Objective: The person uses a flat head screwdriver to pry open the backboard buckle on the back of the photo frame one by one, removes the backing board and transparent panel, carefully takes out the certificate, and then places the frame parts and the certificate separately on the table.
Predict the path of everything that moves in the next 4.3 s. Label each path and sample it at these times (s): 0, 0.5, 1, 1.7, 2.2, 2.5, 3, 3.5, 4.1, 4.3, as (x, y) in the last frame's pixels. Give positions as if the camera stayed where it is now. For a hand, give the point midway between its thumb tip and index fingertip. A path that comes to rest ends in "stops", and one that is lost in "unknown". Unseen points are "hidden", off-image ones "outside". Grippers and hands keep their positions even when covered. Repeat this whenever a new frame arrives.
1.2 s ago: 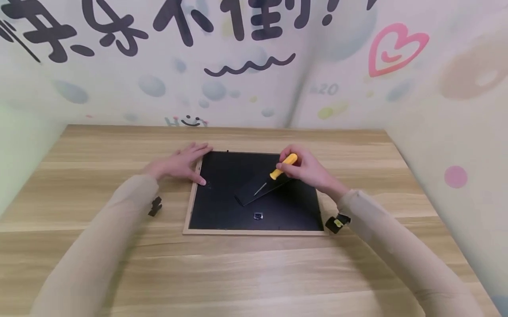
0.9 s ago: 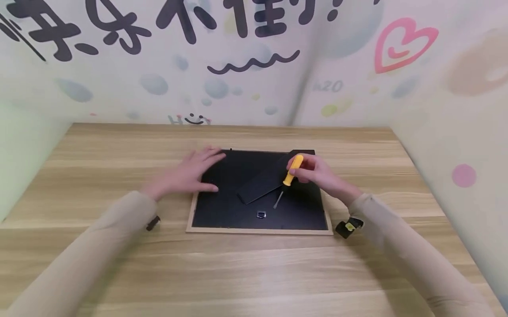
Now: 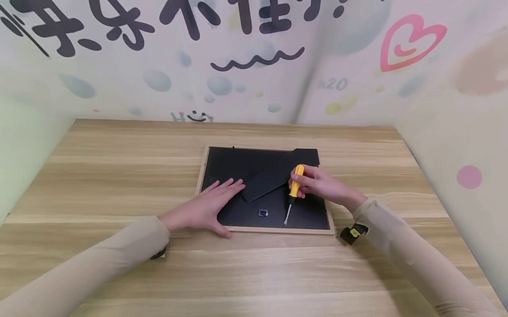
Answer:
yellow-handled screwdriver: (294, 193) (292, 193) (292, 194) (301, 191) (302, 202) (300, 209) (301, 208) (325, 185) stops
right hand: (290, 180) (288, 183) (287, 187) (299, 183) (297, 201) (294, 211) (296, 209) (322, 181) (328, 180) (327, 180)

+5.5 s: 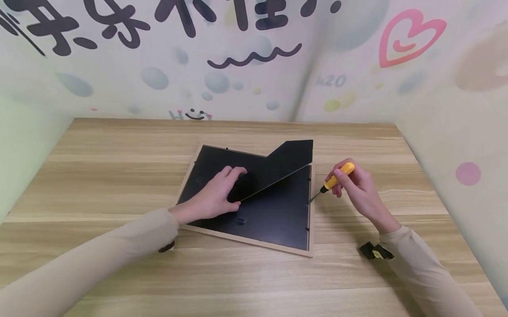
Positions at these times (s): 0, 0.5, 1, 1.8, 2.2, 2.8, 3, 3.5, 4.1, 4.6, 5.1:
yellow-handled screwdriver: (332, 181) (325, 175) (314, 178) (268, 213) (265, 214) (260, 218) (258, 220) (256, 221) (270, 236) (276, 243) (308, 217)
wooden photo frame: (249, 195) (240, 202) (237, 200) (232, 195) stops
black backing board with stand: (249, 193) (240, 200) (237, 198) (232, 193) stops
left hand: (243, 187) (226, 190) (224, 185) (220, 178) (222, 179) (222, 180) (225, 182) (226, 184) (228, 184) (228, 184) (222, 183)
right hand: (332, 174) (327, 166) (310, 168) (265, 198) (260, 200) (254, 210) (251, 213) (247, 213) (264, 242) (269, 253) (303, 213)

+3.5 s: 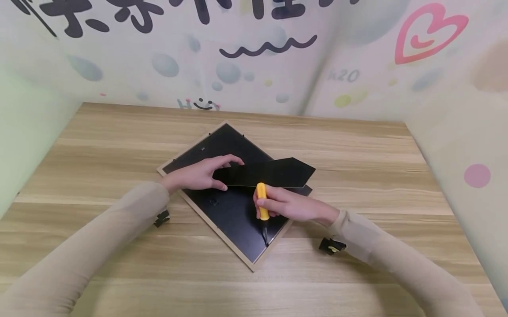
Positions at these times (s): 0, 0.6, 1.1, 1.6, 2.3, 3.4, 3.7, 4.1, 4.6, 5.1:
yellow-handled screwdriver: (264, 214) (279, 229) (285, 236) (317, 212) (290, 196) (279, 205) (281, 211) (295, 223) (289, 228) (292, 228)
wooden photo frame: (238, 188) (239, 187) (239, 187) (238, 189) (225, 196) (230, 196) stops
black backing board with stand: (238, 187) (239, 186) (239, 186) (238, 188) (225, 194) (230, 194) stops
left hand: (234, 176) (235, 176) (235, 176) (230, 175) (218, 177) (223, 176) stops
right hand: (255, 205) (273, 235) (278, 245) (313, 208) (288, 185) (273, 197) (276, 207) (288, 228) (283, 234) (283, 237)

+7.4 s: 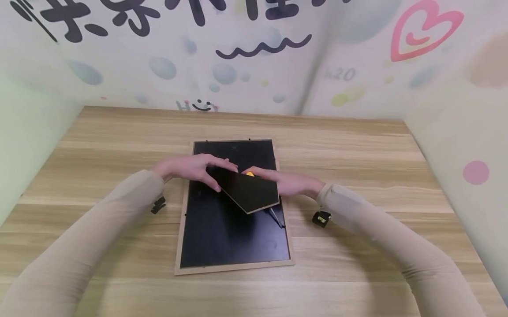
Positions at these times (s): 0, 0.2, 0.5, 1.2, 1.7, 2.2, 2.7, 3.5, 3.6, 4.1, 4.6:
yellow-handled screwdriver: (262, 195) (261, 195) (262, 196) (264, 198) (267, 194) (267, 196) (259, 209) (275, 201) (281, 199) (272, 202) (291, 200)

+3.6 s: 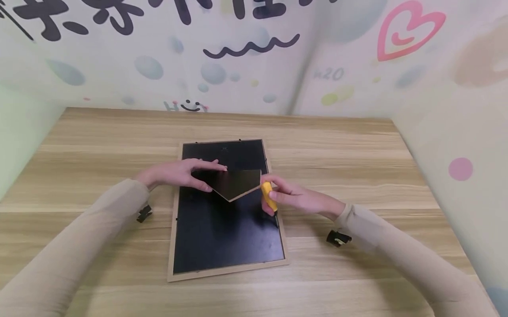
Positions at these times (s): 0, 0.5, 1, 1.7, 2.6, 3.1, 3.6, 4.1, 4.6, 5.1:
yellow-handled screwdriver: (271, 201) (262, 204) (280, 202) (312, 168) (393, 137) (399, 152) (398, 154) (402, 155) stops
wooden photo frame: (226, 203) (226, 203) (226, 203) (228, 204) (229, 193) (230, 185) stops
black backing board with stand: (226, 202) (226, 201) (226, 201) (228, 202) (229, 191) (230, 183) stops
right hand: (260, 194) (253, 197) (276, 193) (307, 145) (395, 136) (398, 154) (395, 148) (295, 170) (241, 186) (237, 178)

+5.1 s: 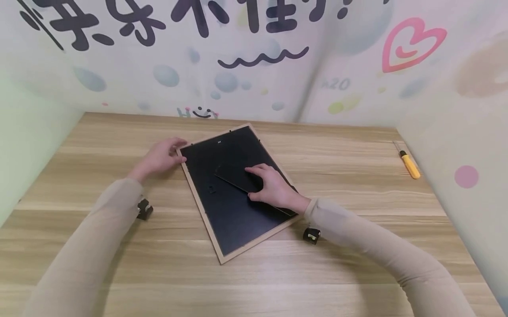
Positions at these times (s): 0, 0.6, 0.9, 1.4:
left hand: (186, 150) (183, 150) (181, 146) (182, 139)
right hand: (247, 181) (246, 181) (256, 170) (284, 160)

